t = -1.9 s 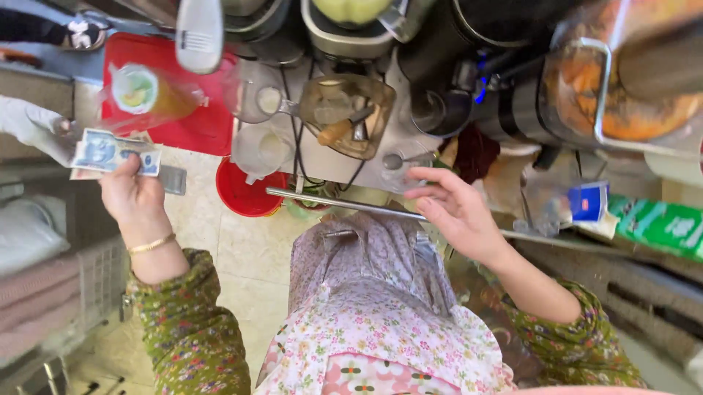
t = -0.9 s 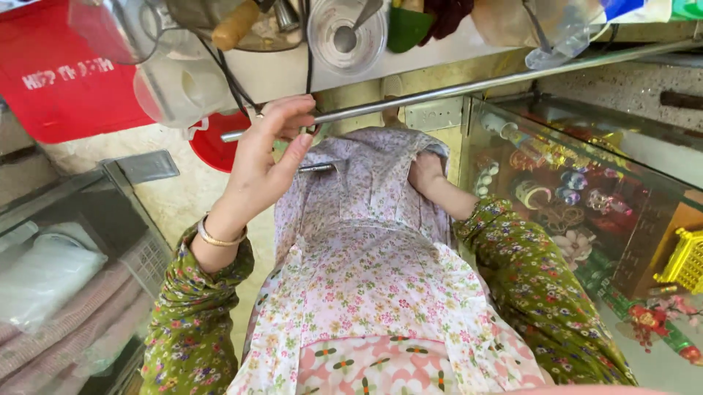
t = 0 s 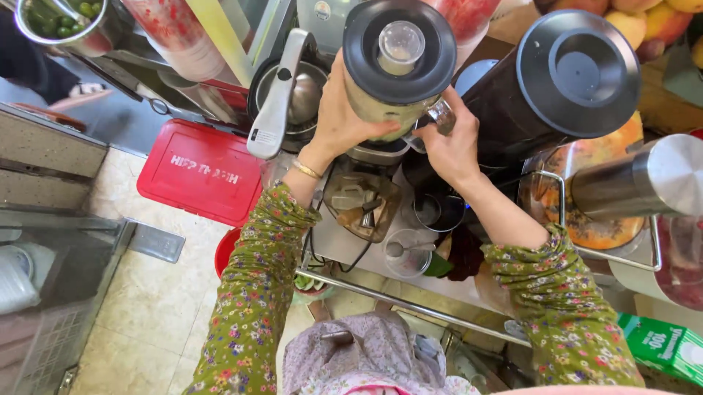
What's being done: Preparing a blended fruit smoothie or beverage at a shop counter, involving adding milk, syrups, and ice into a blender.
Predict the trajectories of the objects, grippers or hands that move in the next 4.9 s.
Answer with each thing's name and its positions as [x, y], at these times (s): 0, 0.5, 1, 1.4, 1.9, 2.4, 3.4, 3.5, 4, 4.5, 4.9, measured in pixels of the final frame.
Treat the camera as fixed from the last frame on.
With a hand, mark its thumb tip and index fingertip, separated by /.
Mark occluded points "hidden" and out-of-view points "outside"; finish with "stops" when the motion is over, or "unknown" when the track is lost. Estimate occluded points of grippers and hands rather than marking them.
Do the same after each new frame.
clear blender jar: [387, 110] [347, 302] [332, 305] [340, 293] [325, 272] [335, 276] [378, 252] [378, 251] [382, 248] [390, 251] [402, 257]
black blender lid: [400, 50] [351, 252] [341, 271] [339, 266] [361, 252] [455, 313] [465, 313] stops
long metal spoon: [406, 248] [406, 248] [406, 248] [406, 248] [406, 248] [406, 248] [406, 248] [406, 248] [418, 261] [412, 296] [396, 301]
left hand: [398, 127]/[354, 43] [343, 308]/[314, 239] [315, 322]/[298, 280] [358, 331]/[354, 311] [347, 327]/[344, 330] [314, 315]/[286, 327] [428, 293]/[396, 272] [429, 293]/[397, 273] [437, 291]/[407, 273] [451, 299]/[426, 277] [462, 304]/[434, 282]
right hand: [429, 129]/[432, 82] [363, 331]/[373, 303] [329, 335]/[343, 307] [332, 321]/[325, 303] [383, 298]/[380, 269] [482, 340]/[475, 324] [459, 298]/[473, 284] [447, 275]/[466, 257] [457, 271]/[460, 261] [476, 329]/[464, 327] [443, 320]/[442, 304]

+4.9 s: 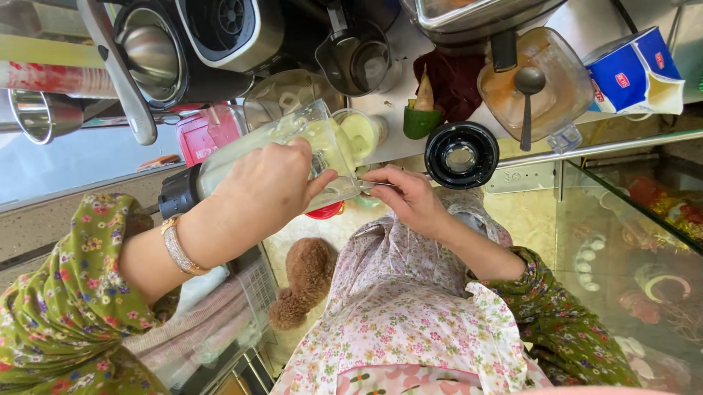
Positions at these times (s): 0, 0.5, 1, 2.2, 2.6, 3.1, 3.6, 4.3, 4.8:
clear blender jar: [264, 160] [271, 153] [274, 148] [262, 160] [253, 166] [246, 172] [251, 174] [251, 173] [251, 211]
long metal spoon: [365, 183] [348, 165] [376, 183] [380, 156] [366, 162] [400, 143] [354, 162] [400, 146] [324, 217]
left hand: [334, 177]/[293, 171] [345, 166]/[306, 156] [354, 163]/[316, 153] [333, 178]/[295, 170] [321, 184]/[286, 176] [295, 198]/[258, 194] [311, 193]/[277, 185] [294, 201]/[260, 195] [243, 249]/[214, 258]
right hand: [376, 190]/[368, 174] [363, 168]/[357, 160] [404, 177]/[397, 171] [415, 171]/[410, 164] [396, 168]/[391, 161] [428, 155]/[422, 149] [365, 166]/[351, 157] [426, 159]/[420, 152] [336, 216]/[322, 206]

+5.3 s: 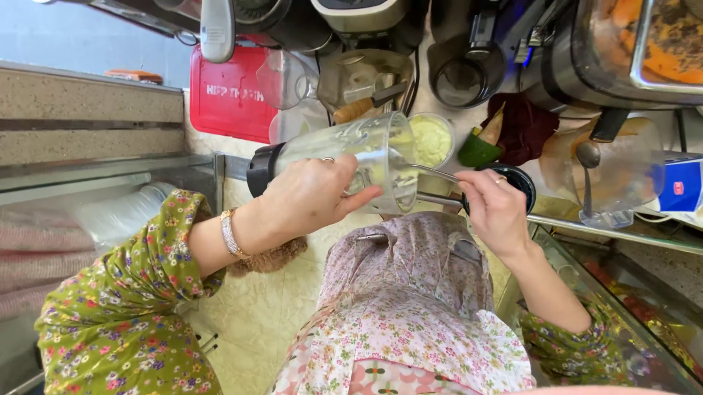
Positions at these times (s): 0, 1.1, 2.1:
clear blender jar: [341, 159] outside outside
black blender lid: [502, 189] [489, 190] outside
left hand: [377, 195]/[339, 179] outside outside
right hand: [460, 188]/[455, 179] [508, 208]/[516, 194] outside

